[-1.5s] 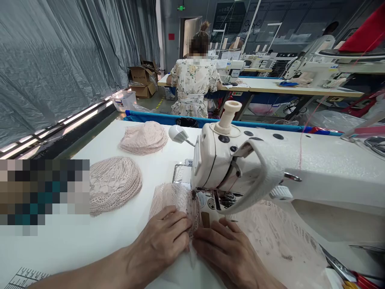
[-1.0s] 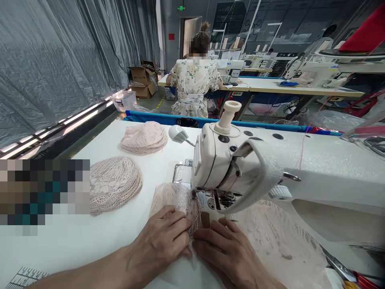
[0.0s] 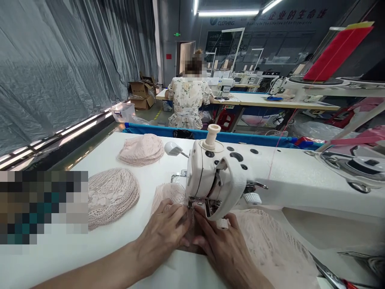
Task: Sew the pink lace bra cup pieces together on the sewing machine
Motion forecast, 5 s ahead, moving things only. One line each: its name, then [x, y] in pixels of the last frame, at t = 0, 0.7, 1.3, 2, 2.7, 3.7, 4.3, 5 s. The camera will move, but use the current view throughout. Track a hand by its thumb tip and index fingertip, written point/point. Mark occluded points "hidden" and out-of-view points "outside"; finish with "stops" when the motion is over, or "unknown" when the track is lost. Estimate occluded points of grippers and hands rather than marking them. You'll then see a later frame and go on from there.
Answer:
pink lace bra cup: [174, 201] [172, 201] [171, 191] [162, 211] outside outside [185, 288] outside
left hand: [192, 236]/[193, 224] [192, 243]/[190, 234] [185, 223]/[188, 212] [181, 270]/[179, 257] [175, 252]/[170, 261] [170, 250]/[180, 235] [169, 244]/[176, 233] [181, 268]/[174, 250]
right hand: [195, 232]/[193, 211] [195, 248]/[192, 228] [196, 243]/[192, 227] [197, 233]/[193, 220] [200, 253]/[200, 259] [197, 239]/[208, 258] [198, 238]/[205, 254] [200, 239]/[205, 256]

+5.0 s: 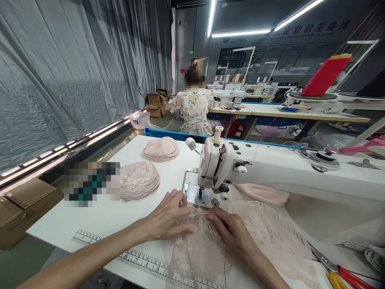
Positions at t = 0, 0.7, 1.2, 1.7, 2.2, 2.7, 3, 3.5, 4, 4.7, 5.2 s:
pink lace bra cup: [199, 249] [195, 248] [193, 246] [190, 243] [191, 235] [193, 212] [202, 207] [199, 201] [199, 205] [197, 203] [197, 203]
left hand: [195, 231]/[189, 221] [199, 218]/[200, 212] [204, 219]/[198, 220] [198, 205]/[200, 212] [197, 205]/[196, 211] [197, 193]/[195, 195] [201, 211]/[201, 211] [198, 214]/[203, 219] [202, 225]/[199, 222] [198, 221]/[194, 231] [197, 218]/[193, 230]
right hand: [209, 213]/[213, 228] [209, 213]/[213, 228] [208, 212]/[211, 227] [201, 221]/[201, 221] [199, 228]/[199, 217] [207, 207]/[203, 192] [208, 235]/[205, 220] [214, 218]/[209, 226] [209, 221]/[205, 225] [208, 228]/[204, 240] [205, 225]/[199, 239]

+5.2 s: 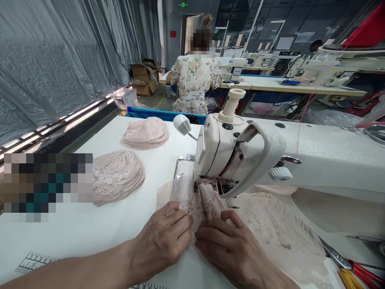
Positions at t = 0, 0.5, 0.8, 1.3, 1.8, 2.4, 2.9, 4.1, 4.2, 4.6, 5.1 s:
pink lace bra cup: [191, 202] [193, 202] [190, 196] [184, 178] [186, 178] [190, 181] [184, 182] [169, 203] [162, 220] outside outside
left hand: [191, 226]/[186, 239] [194, 230]/[193, 233] [199, 237]/[196, 228] [195, 208]/[196, 198] [195, 205]/[192, 208] [193, 207]/[192, 208] [191, 208]/[192, 208] [172, 240]/[169, 212] [166, 281]/[167, 223] outside unknown
right hand: [202, 232]/[194, 247] [196, 271]/[198, 254] [204, 269]/[199, 221] [197, 206]/[205, 199] [205, 217]/[213, 215] [208, 213]/[221, 218] [198, 225]/[200, 210] [199, 265]/[202, 241] outside/[185, 244] outside outside

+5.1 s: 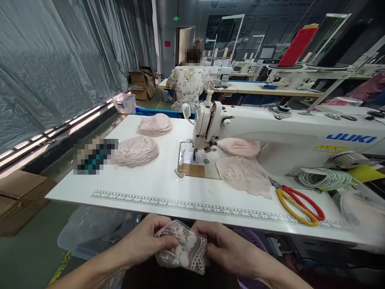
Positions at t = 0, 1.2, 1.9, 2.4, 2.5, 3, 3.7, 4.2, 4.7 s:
pink lace bra cup: [180, 246] [179, 239] [165, 216] [174, 175] [174, 173] [172, 163] [173, 160] stops
left hand: [185, 243]/[178, 245] [177, 226]/[171, 235] [179, 191]/[175, 194] [189, 165]/[186, 160] [190, 160]/[185, 156] [191, 165]/[193, 167] [191, 165]/[195, 162] [191, 164]/[194, 164] [194, 164]/[195, 160]
right hand: [205, 255]/[193, 251] [190, 230]/[193, 238] [186, 205]/[188, 205] [200, 172]/[191, 170] [199, 173]/[191, 169] [205, 165]/[196, 165] [206, 166]/[199, 172] [207, 170]/[200, 174] [207, 167]/[198, 169]

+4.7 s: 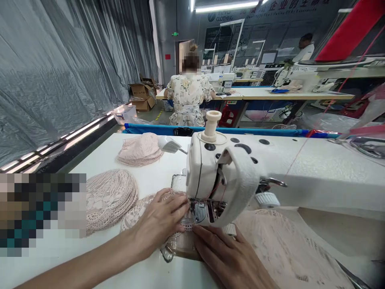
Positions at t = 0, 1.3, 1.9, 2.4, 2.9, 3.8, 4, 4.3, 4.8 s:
pink lace bra cup: [153, 213] [163, 200] [165, 192] [165, 241] hidden hidden hidden hidden hidden
sheer pink bra cup piece: [288, 250] [288, 250] [288, 250] [292, 258] hidden outside hidden hidden outside
left hand: [188, 224]/[190, 213] [188, 224]/[187, 233] [183, 208]/[191, 208] [171, 281]/[187, 276] unknown
right hand: [209, 250]/[194, 242] [202, 252]/[191, 235] [194, 248]/[189, 233] [238, 258]/[239, 253] unknown

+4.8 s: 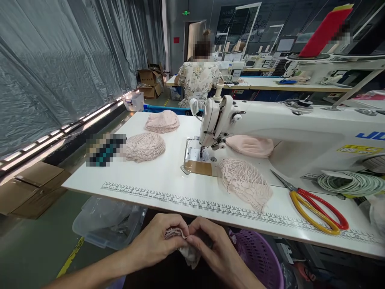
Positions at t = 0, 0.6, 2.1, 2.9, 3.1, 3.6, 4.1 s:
pink lace bra cup: [183, 244] [182, 240] [189, 238] [190, 233] [189, 230] [189, 233] [193, 233]
sheer pink bra cup piece: [191, 254] [190, 246] [194, 245] [195, 239] [193, 233] [194, 236] [196, 236]
left hand: [187, 240]/[187, 241] [186, 243]/[185, 239] [190, 236]/[189, 241] [191, 226]/[192, 228] [185, 241]/[194, 237] [186, 248]/[186, 257] [188, 224]/[193, 230]
right hand: [188, 234]/[191, 241] [195, 231]/[195, 240] [194, 238]/[193, 238] [200, 225]/[201, 234] [203, 228]/[199, 237] [207, 232]/[195, 225] [200, 230]/[196, 238]

